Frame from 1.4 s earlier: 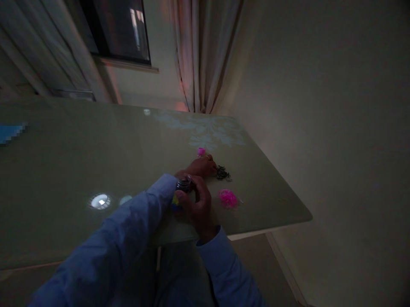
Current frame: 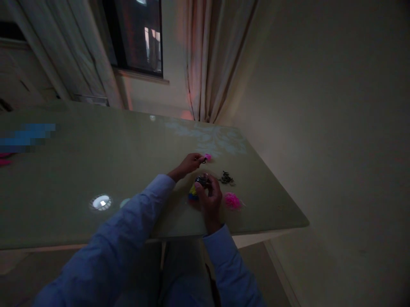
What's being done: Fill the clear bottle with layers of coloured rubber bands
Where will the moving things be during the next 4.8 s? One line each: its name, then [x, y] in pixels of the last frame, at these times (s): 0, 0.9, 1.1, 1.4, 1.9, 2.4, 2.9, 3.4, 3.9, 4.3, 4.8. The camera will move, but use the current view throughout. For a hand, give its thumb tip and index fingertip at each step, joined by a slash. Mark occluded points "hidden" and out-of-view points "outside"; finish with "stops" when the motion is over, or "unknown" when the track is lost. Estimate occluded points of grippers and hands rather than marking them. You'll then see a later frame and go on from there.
clear bottle with coloured rubber bands: [197, 189] [192, 175] [191, 175] [191, 175] [190, 177] stops
bunch of black rubber bands: [203, 160] [183, 158] [187, 161] [189, 166] [190, 168] [189, 169] hidden hidden hidden hidden hidden
left hand: [207, 157]/[202, 164] [181, 155]/[181, 158] [182, 158]/[185, 161] [184, 162]/[187, 164] [188, 164]/[189, 167] [187, 165]/[189, 167] [187, 160]/[190, 159] [188, 164]/[189, 164] [185, 167]/[193, 162] [186, 172]/[193, 168] [185, 178]/[191, 175]
right hand: [197, 183]/[202, 176] [187, 172]/[192, 161] [186, 172]/[191, 161] [186, 173]/[191, 162] [184, 174]/[190, 164] stops

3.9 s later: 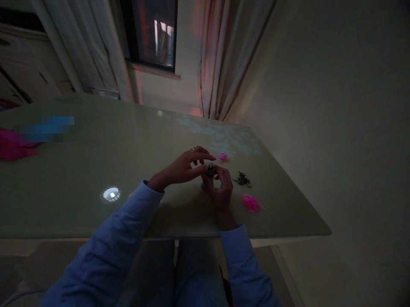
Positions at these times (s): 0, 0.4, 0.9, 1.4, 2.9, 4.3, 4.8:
clear bottle with coloured rubber bands: [209, 177] [209, 178] [211, 179] [211, 176] [195, 172] [188, 168] [187, 170]
left hand: [208, 166]/[215, 162] [208, 172]/[215, 167] [207, 178]/[212, 175] [207, 171]/[214, 159] [195, 174]/[198, 166] [194, 171]/[194, 164] [193, 173]/[194, 165]
right hand: [205, 174]/[209, 166] [206, 174]/[210, 165] [205, 175]/[210, 165] [208, 173]/[215, 165] [225, 179]/[227, 171] [253, 188]/[249, 178] [249, 182]/[246, 176]

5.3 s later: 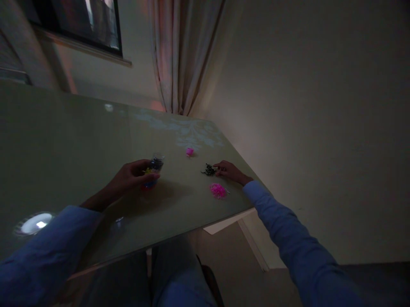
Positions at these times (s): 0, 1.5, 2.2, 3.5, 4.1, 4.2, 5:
clear bottle with coloured rubber bands: [152, 171] [155, 172] [155, 174] [161, 172] [161, 173] stops
bunch of black rubber bands: hidden [213, 164] [211, 166] [175, 164] [171, 164] [171, 164] [174, 167]
left hand: [160, 175]/[160, 166] [161, 176]/[161, 168] [162, 176]/[163, 168] [165, 179]/[165, 168] [167, 180]/[168, 170] [167, 180]/[167, 170] [169, 182]/[170, 172]
right hand: [214, 174]/[212, 167] [213, 164]/[214, 166] [211, 166]/[215, 169] [176, 162]/[182, 169] [171, 165]/[175, 170] [170, 166]/[175, 169] [173, 165]/[176, 174]

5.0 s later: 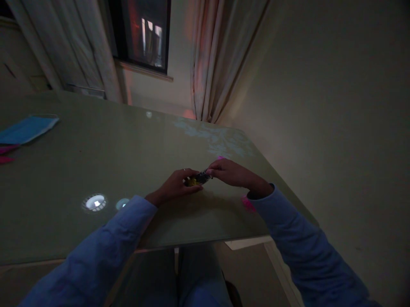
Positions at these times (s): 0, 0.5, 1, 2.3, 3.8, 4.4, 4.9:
clear bottle with coloured rubber bands: [196, 180] [196, 179] [195, 179] [199, 177] [221, 208] stops
left hand: [201, 188]/[201, 178] [202, 187]/[203, 178] [202, 186]/[202, 178] [202, 187]/[202, 175] [203, 195]/[206, 198] [220, 177]/[221, 179] [228, 182]/[229, 182]
right hand: [207, 172]/[208, 181] [212, 172]/[206, 176] [213, 176]/[203, 175] [199, 189]/[209, 170] [221, 206]/[222, 194] [219, 207]/[221, 194] [218, 208]/[219, 195]

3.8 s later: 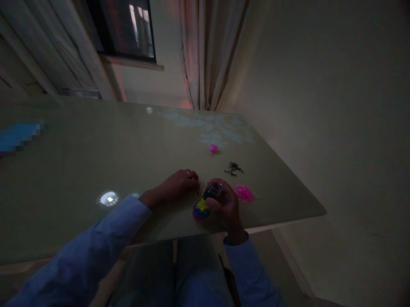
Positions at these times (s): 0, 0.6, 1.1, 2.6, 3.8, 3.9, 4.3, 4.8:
left hand: [195, 187]/[198, 190] [215, 167]/[217, 169] [224, 172]/[225, 172] [233, 174]/[232, 159] [229, 172]/[229, 163] [228, 172]/[228, 166] [224, 167]/[227, 169] [233, 176]/[229, 169]
right hand: [207, 198]/[210, 186] [205, 200]/[207, 186] [203, 202]/[206, 187] [200, 203]/[204, 188] stops

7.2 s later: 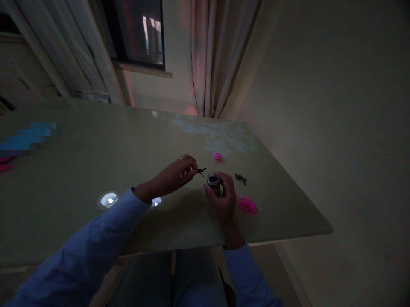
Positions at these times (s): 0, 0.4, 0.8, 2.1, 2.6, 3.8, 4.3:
clear bottle with coloured rubber bands: [214, 187] [212, 187] [209, 187] [213, 187] [214, 186] [211, 185] [207, 181]
bunch of black rubber bands: [201, 171] [202, 175] [205, 181] hidden hidden hidden hidden
left hand: [197, 172]/[196, 173] [195, 176]/[196, 175] [200, 183]/[200, 183] [211, 198]/[210, 188] [211, 190]/[214, 184] [209, 197]/[210, 184] [206, 193]/[206, 180]
right hand: [208, 185]/[213, 176] [205, 185]/[208, 174] [202, 187]/[203, 175] [203, 187]/[210, 177] [205, 187]/[212, 175] [208, 187]/[214, 175] [223, 193]/[232, 176]

